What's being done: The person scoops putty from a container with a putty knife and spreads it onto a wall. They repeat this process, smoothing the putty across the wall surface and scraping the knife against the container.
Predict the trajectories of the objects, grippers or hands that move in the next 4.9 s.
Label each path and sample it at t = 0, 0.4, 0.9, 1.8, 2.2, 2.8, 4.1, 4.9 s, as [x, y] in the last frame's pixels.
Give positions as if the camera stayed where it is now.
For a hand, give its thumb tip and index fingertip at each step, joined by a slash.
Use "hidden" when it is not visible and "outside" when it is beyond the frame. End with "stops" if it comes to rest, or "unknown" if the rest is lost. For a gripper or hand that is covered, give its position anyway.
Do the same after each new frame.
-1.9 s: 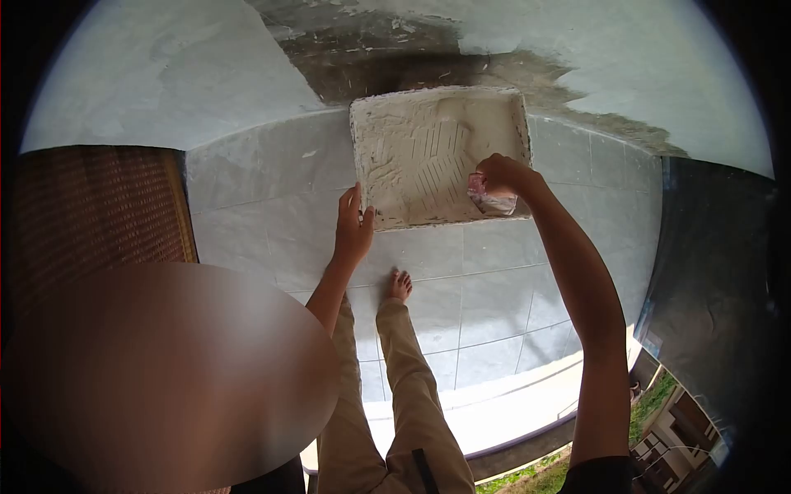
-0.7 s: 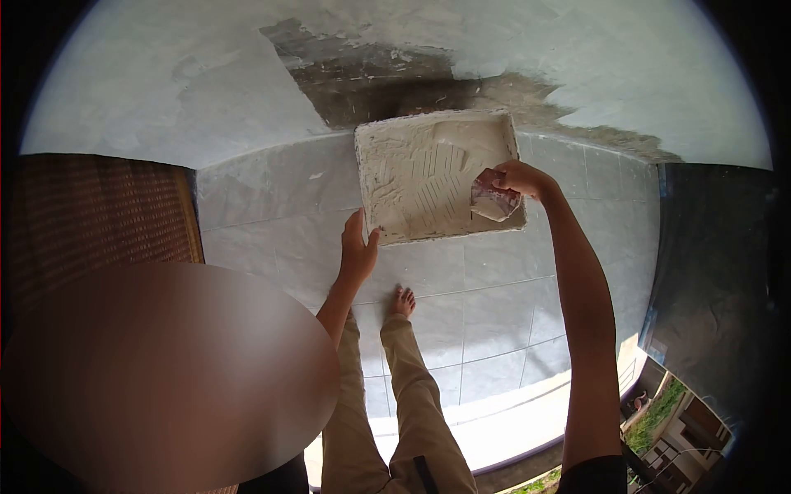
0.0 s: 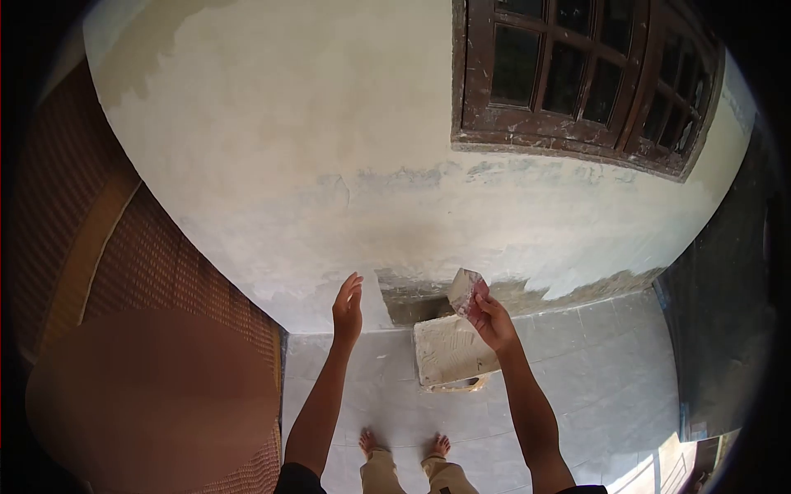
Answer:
red plastic putty knife: [468, 294] [382, 191] [228, 87] [171, 39] [178, 40] [189, 41] [196, 26] [213, 13]
left hand: [358, 288]/[356, 273] [217, 210]/[227, 194] [140, 156]/[148, 140] [148, 117]/[139, 104] [159, 118]/[145, 104] [158, 117]/[145, 104] unknown
right hand: [479, 296]/[472, 288] [399, 192]/[394, 178] [237, 75]/[239, 69] [183, 46]/[163, 42] [186, 52]/[169, 46] [193, 55]/[184, 47] [192, 21]/[205, 16] [210, 9]/[225, 6]

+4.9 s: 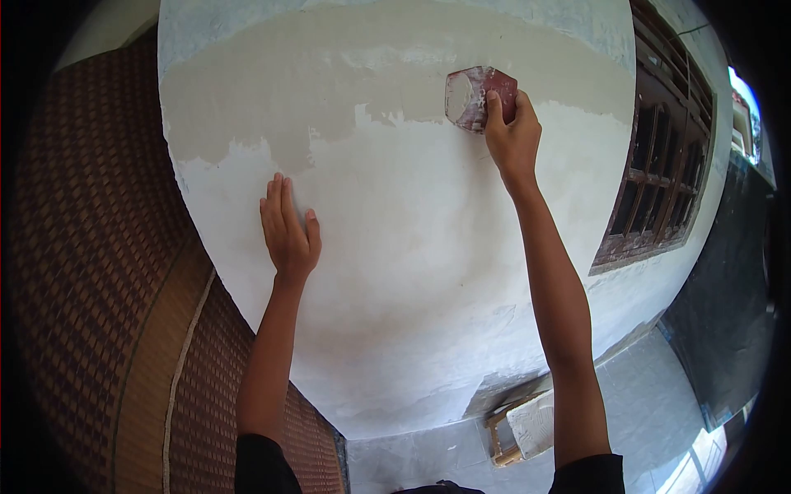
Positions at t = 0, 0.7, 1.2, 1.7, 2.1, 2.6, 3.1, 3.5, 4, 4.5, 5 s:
red plastic putty knife: [481, 99] [460, 90] [441, 90] [501, 96] [489, 99] [498, 102] [494, 91] [494, 88] [466, 89] [470, 83] [485, 79]
right hand: [491, 94]/[497, 99] [468, 85]/[479, 83] [457, 84]/[464, 86] [511, 92]/[513, 96] [498, 94]/[505, 99] [506, 95]/[508, 103] [504, 87]/[505, 91] [504, 83]/[502, 91] [478, 82]/[482, 88] [482, 75]/[488, 74] [491, 70]/[495, 73]

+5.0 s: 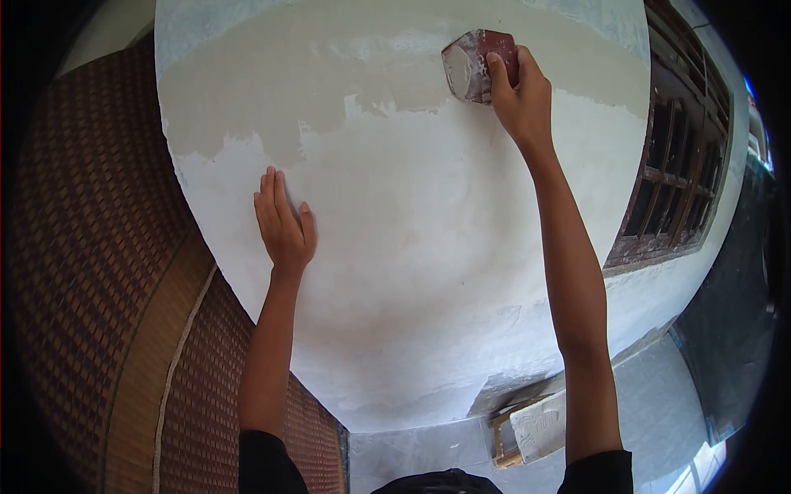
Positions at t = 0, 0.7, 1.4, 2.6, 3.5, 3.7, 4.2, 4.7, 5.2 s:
red plastic putty knife: [480, 65] [485, 70] [456, 68] [458, 57] [462, 61] [482, 57] [466, 68] [495, 57] [450, 62]
right hand: [484, 56]/[490, 59] [488, 62]/[493, 66] [463, 60]/[475, 60] [472, 52]/[480, 57] [473, 54]/[483, 59] [494, 50]/[494, 61] [477, 59]/[487, 61] [506, 46]/[507, 51] [464, 53]/[475, 57]

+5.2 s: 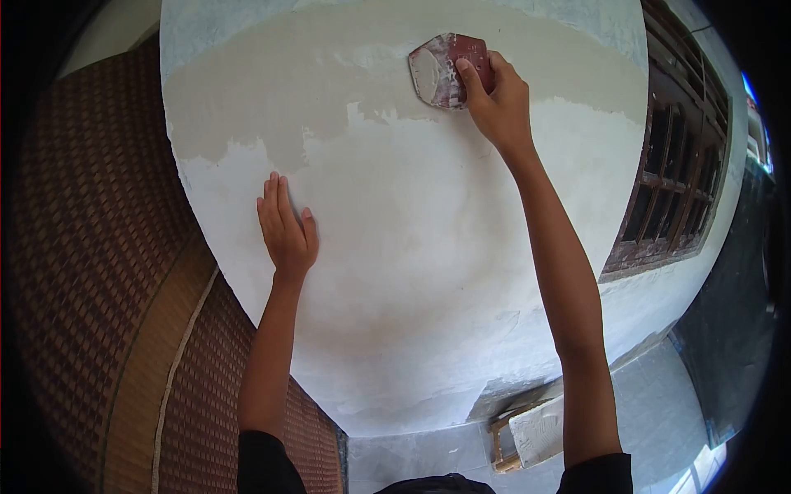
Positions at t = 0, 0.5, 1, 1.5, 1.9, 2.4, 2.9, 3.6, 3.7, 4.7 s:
red plastic putty knife: [450, 70] [459, 69] [493, 63] [454, 53] [441, 59] [474, 64] [459, 53] [465, 64] [485, 68] [538, 326]
right hand: [464, 62]/[474, 65] [468, 62]/[480, 67] [497, 53]/[502, 58] [466, 43]/[476, 44] [451, 52]/[463, 54] [479, 52]/[489, 51] [469, 44]/[476, 48] [473, 57]/[482, 59] [491, 61]/[498, 64] [551, 324]/[542, 318]

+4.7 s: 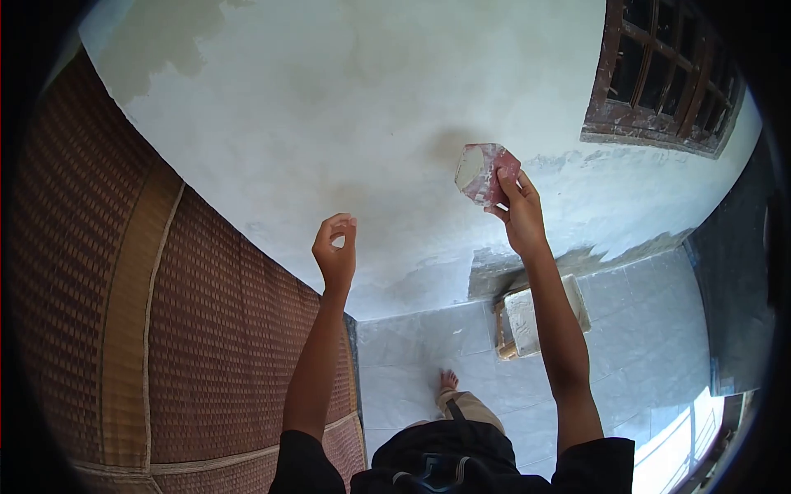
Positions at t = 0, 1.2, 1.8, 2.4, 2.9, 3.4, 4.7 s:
red plastic putty knife: [487, 174] [581, 319] [565, 324] [567, 327] [563, 326] [572, 324] [514, 235]
left hand: [352, 219]/[351, 218] [515, 359]/[512, 352] [518, 353]/[509, 343] [519, 353]/[510, 343] [521, 354]/[511, 343] [522, 356]/[512, 345] [372, 330]/[368, 310]
right hand: [502, 171]/[494, 165] [586, 316]/[584, 314] [569, 322]/[567, 319] [570, 323]/[566, 321] [565, 325]/[562, 323] [571, 317]/[570, 316] [533, 231]/[513, 215]

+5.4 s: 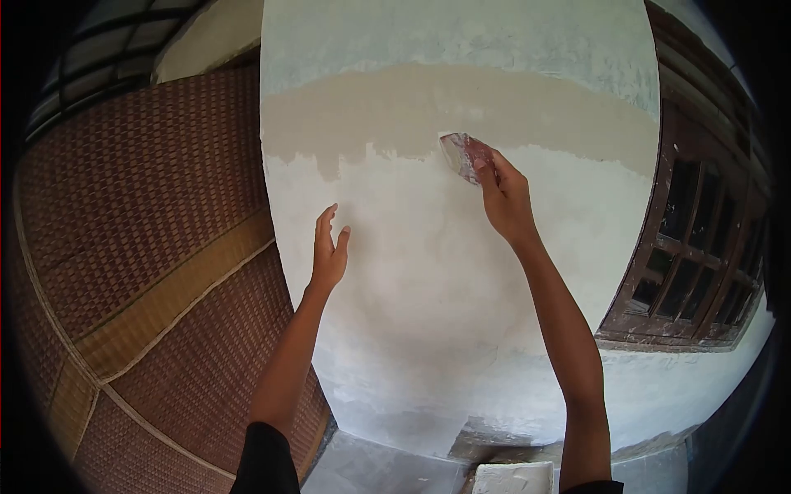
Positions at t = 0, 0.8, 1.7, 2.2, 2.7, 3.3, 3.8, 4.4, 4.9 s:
red plastic putty knife: [468, 158] [432, 148] [442, 162] [436, 185] [450, 141] [489, 143] [483, 141] [461, 142] [480, 145]
left hand: [346, 228]/[336, 205] [359, 205]/[350, 179] stops
right hand: [481, 160]/[471, 148] [439, 167]/[423, 146] [438, 183]/[432, 163] [444, 200]/[430, 182] [454, 137]/[467, 134] [491, 139]/[501, 138] [488, 138]/[497, 137] [465, 140]/[477, 137] [484, 142]/[495, 138]

